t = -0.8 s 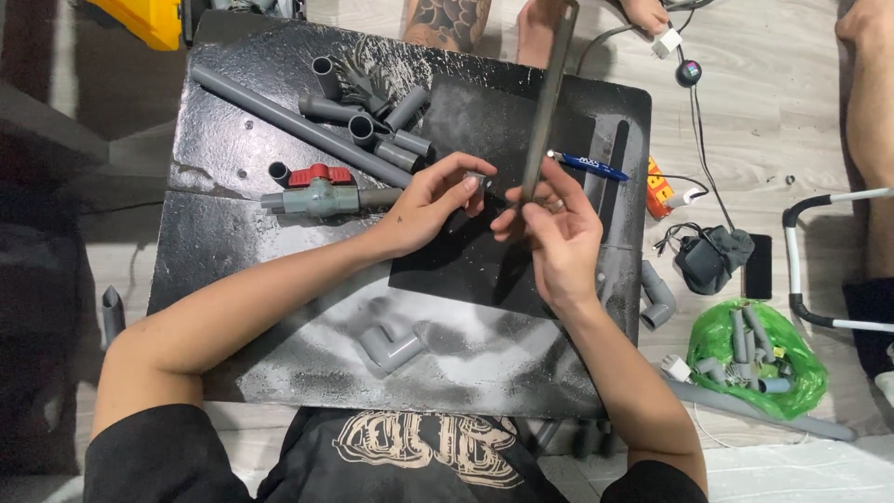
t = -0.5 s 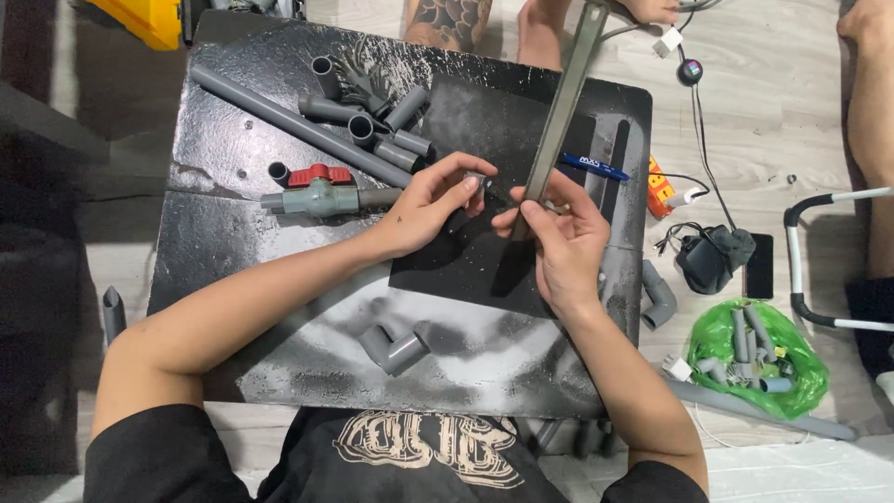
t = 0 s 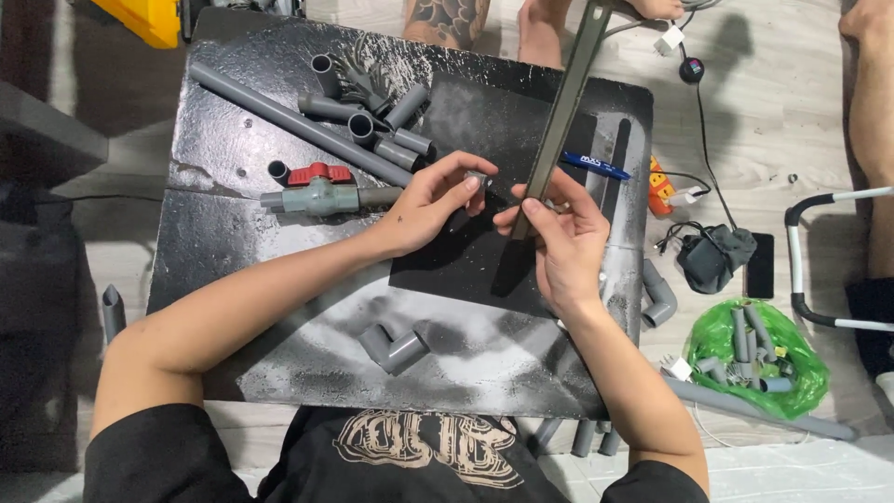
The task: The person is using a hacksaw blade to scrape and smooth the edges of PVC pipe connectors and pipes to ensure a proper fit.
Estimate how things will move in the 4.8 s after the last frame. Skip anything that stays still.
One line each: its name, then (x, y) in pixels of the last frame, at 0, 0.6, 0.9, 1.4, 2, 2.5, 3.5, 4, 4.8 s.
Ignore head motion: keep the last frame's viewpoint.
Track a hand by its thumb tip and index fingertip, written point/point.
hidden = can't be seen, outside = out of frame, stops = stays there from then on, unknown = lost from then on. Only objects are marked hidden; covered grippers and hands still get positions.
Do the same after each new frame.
long dark hacksaw blade: (560, 116) (563, 122) (561, 121) (530, 129) (540, 130) (527, 130) (491, 144) stops
small gray PVC pipe piece: (476, 182) (477, 184) (477, 184) (477, 182) (478, 183) (479, 183) (486, 187) (481, 180) (490, 198)
left hand: (473, 178)/(494, 169) (476, 183)/(496, 171) (477, 184)/(495, 171) (477, 183)/(495, 171) (477, 183)/(495, 172) (478, 184)/(497, 171) (485, 193)/(499, 177) (479, 181)/(495, 165) (486, 201)/(497, 187)
right hand: (531, 204)/(549, 167) (534, 207)/(549, 170) (548, 202)/(552, 168) (524, 210)/(544, 168) (523, 211)/(541, 182) (514, 216)/(534, 182) (504, 213)/(505, 181) (503, 215)/(502, 186) (505, 214)/(504, 170)

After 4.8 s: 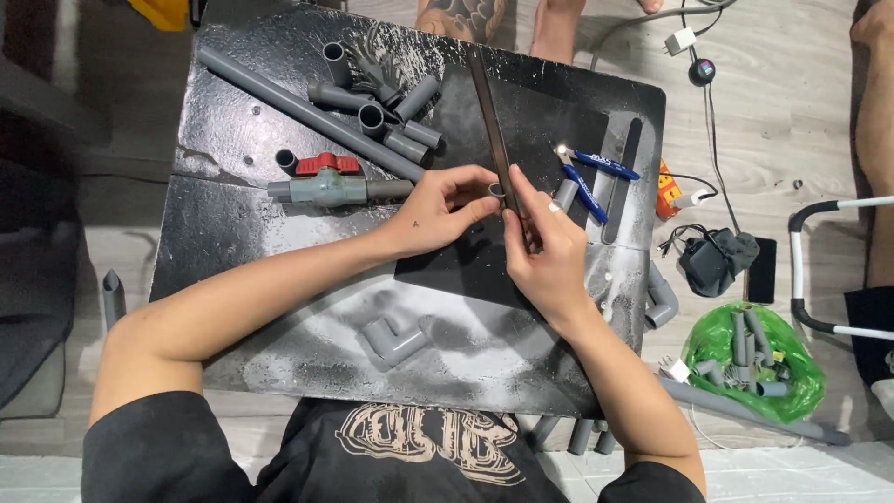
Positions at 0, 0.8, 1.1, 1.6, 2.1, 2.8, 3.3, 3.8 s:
long dark hacksaw blade: (496, 142) (495, 124) (486, 121) (491, 115) (484, 113) (470, 123) (482, 117) (488, 116)
small gray PVC pipe piece: (496, 193) (489, 179) (484, 175) (489, 184) (472, 140) (443, 91) (455, 96) (483, 153)
left hand: (492, 195)/(504, 182) (489, 187)/(501, 174) (483, 177)/(496, 165) (491, 190)/(502, 177) (470, 143)/(480, 130) (453, 117)/(463, 105) (456, 105)/(462, 97) (476, 157)/(482, 146)
right hand: (512, 210)/(513, 165) (508, 219)/(511, 168) (506, 227)/(500, 246) (507, 229)/(501, 259) (502, 236)/(493, 254) (498, 243)/(491, 257) (505, 232)/(492, 264) (509, 234)/(499, 260)

